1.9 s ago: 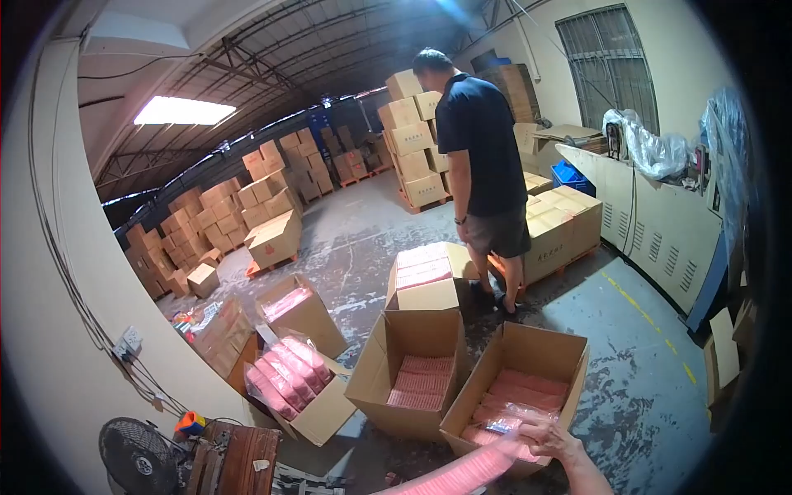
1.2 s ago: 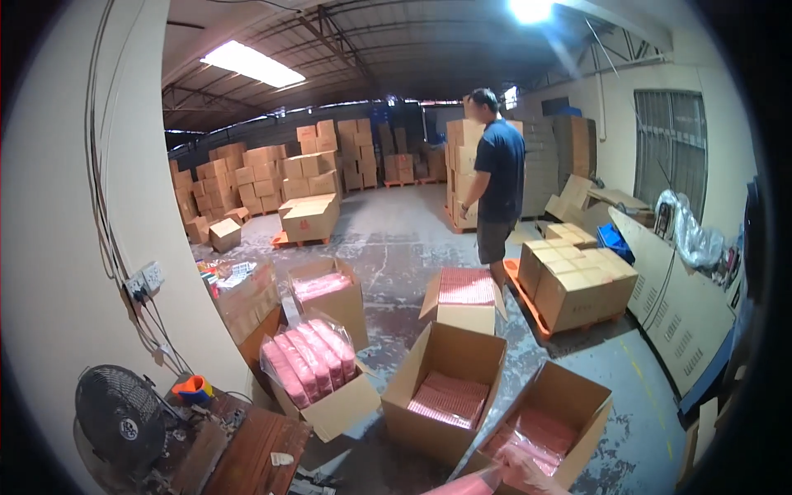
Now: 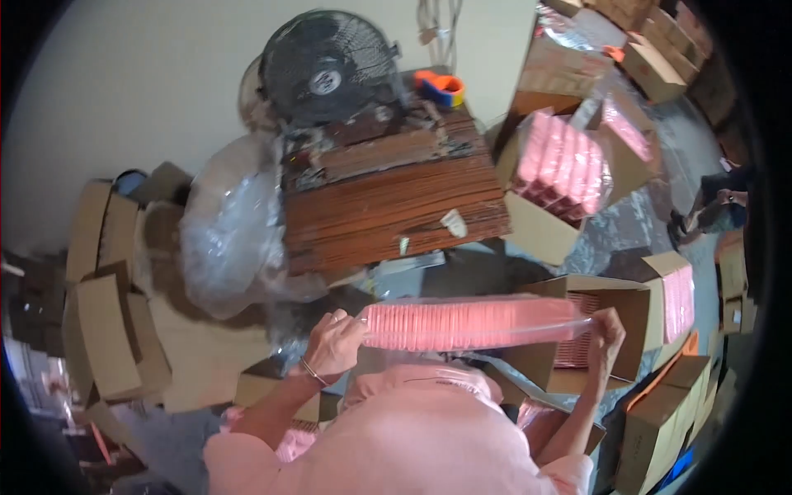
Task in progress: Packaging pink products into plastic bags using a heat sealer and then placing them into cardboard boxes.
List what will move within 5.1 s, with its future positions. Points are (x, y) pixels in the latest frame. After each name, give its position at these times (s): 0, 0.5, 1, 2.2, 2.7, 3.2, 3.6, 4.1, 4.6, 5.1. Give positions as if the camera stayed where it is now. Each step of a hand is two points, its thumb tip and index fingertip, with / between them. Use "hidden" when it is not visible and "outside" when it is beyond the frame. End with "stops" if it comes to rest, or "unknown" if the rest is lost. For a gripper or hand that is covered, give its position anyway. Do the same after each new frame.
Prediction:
bagged pack of pink products: (470, 324) (400, 282) (390, 260) (367, 250) (408, 226) (410, 224) (409, 221) (414, 224) (418, 232) (423, 234)
clear plastic offcut strip: hidden hidden hidden (359, 158) (408, 117) hidden hidden hidden hidden hidden
clear plastic offcut strip: hidden hidden hidden hidden hidden (289, 186) (280, 182) (273, 175) (295, 162) (225, 171)
left hand: (357, 343)/(361, 343) (273, 276)/(268, 277) (302, 210)/(304, 215) (288, 234)/(280, 236) (347, 215)/(329, 200) (157, 274)/(147, 266) (281, 191)/(270, 167) (249, 182)/(254, 187) (276, 169)/(276, 177) (222, 180)/(222, 179)
right hand: (595, 331)/(592, 327) (528, 206)/(526, 204) (463, 172)/(465, 175) (369, 151)/(361, 140) (425, 107)/(425, 108) (502, 159)/(505, 152) (466, 186)/(480, 175) (465, 186)/(471, 184) (482, 190)/(486, 194) (484, 184)/(485, 186)

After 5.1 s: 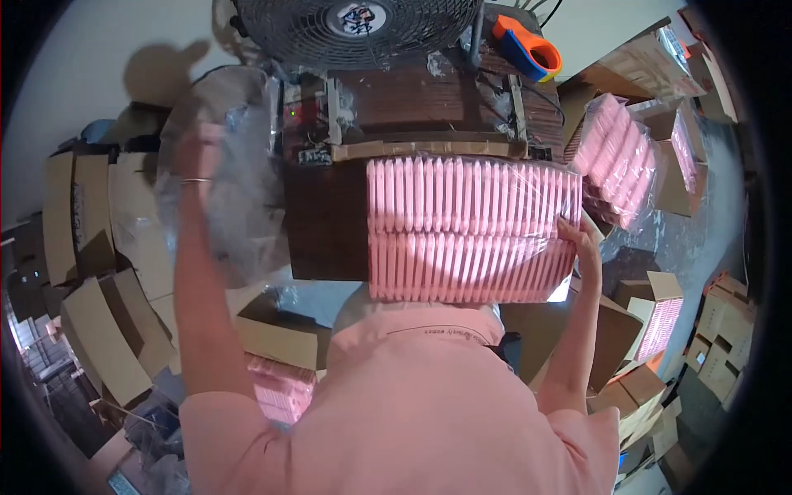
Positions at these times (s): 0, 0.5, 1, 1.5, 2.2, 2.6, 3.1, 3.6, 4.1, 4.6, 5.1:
bagged pack of pink products: (470, 231) (460, 224) (485, 296) (583, 356) (564, 339) stops
bagged pack of pink products: hidden hidden (482, 393) (482, 393) (482, 393) (482, 393) (464, 362) (476, 403) (528, 452) (469, 388) (408, 266)
left hand: (210, 136)/(209, 133) (344, 210)/(333, 193) (470, 256)/(469, 235) (600, 363)/(619, 352) (570, 374)/(573, 379) (483, 378)/(485, 380) (478, 330)/(479, 335) (497, 373)/(498, 371) (503, 423)/(509, 425) (354, 353)/(351, 355) (326, 186)/(319, 188)
right hand: (563, 220)/(560, 213) (553, 229)/(548, 224) (536, 371)/(557, 357) (570, 399)/(569, 410) (437, 440)/(436, 439) (453, 410)/(462, 410) (440, 377)/(442, 375) (444, 421)/(445, 418) (519, 484)/(519, 485) (588, 367)/(593, 367) (521, 191)/(523, 184)

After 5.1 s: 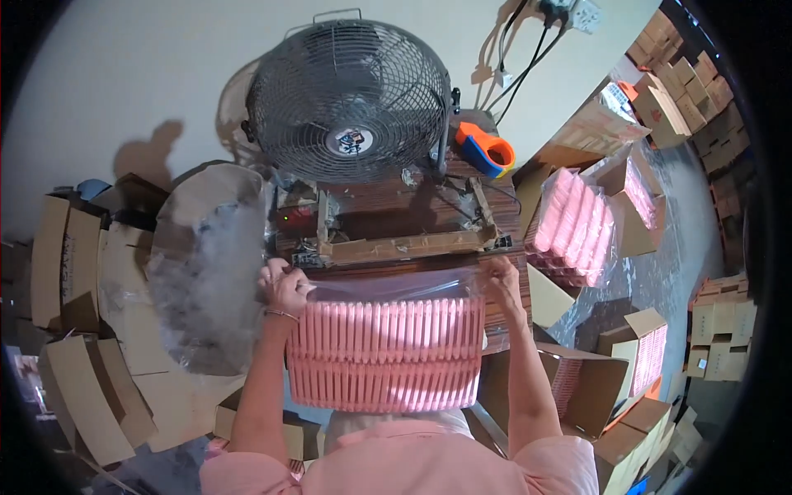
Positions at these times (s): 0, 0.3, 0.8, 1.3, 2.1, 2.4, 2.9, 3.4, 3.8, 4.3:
bagged pack of pink products: (385, 353) (386, 340) (369, 313) (364, 313) (448, 307) (447, 315) (445, 353) (573, 455) (551, 389) (548, 395)
clear plastic offcut strip: hidden hidden (394, 245) (398, 247) (318, 304) hidden hidden hidden hidden hidden
left hand: (307, 285)/(301, 286) (298, 271)/(294, 276) (285, 242)/(283, 250) (272, 279)/(260, 275) (326, 322)/(328, 315) (130, 326)/(120, 317) (364, 281)/(365, 274) (583, 395)/(572, 389) (539, 349)/(542, 339) (488, 474)/(493, 477)
right hand: (482, 275)/(483, 268) (485, 251)/(491, 243) (466, 220)/(458, 206) (423, 236)/(418, 227) (354, 307)/(337, 290) (526, 267)/(538, 257) (492, 388)/(513, 361) outside (543, 434)/(547, 440) (459, 474)/(463, 477)

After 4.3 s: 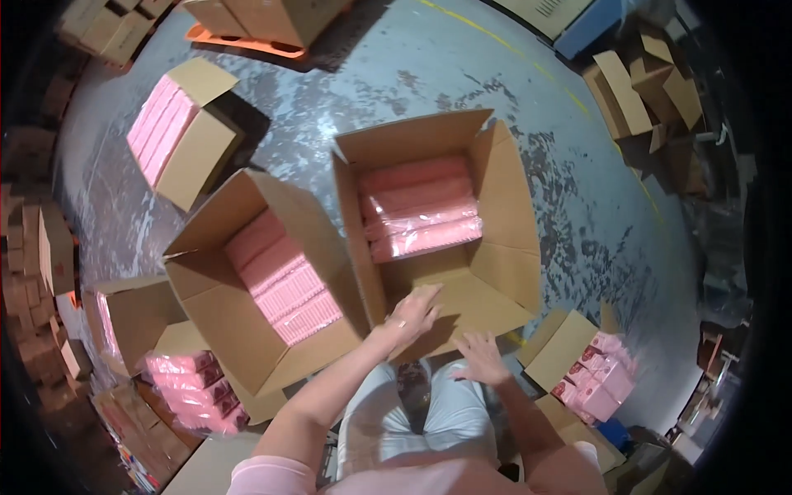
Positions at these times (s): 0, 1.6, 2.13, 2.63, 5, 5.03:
bagged pack of pink products: (427, 239) (392, 384) outside (388, 476) (365, 468) (364, 473)
left hand: (431, 309)/(432, 284) outside outside outside outside outside
right hand: (454, 358)/(456, 337) (472, 291)/(473, 294) outside outside outside/(306, 485) outside/(305, 483)

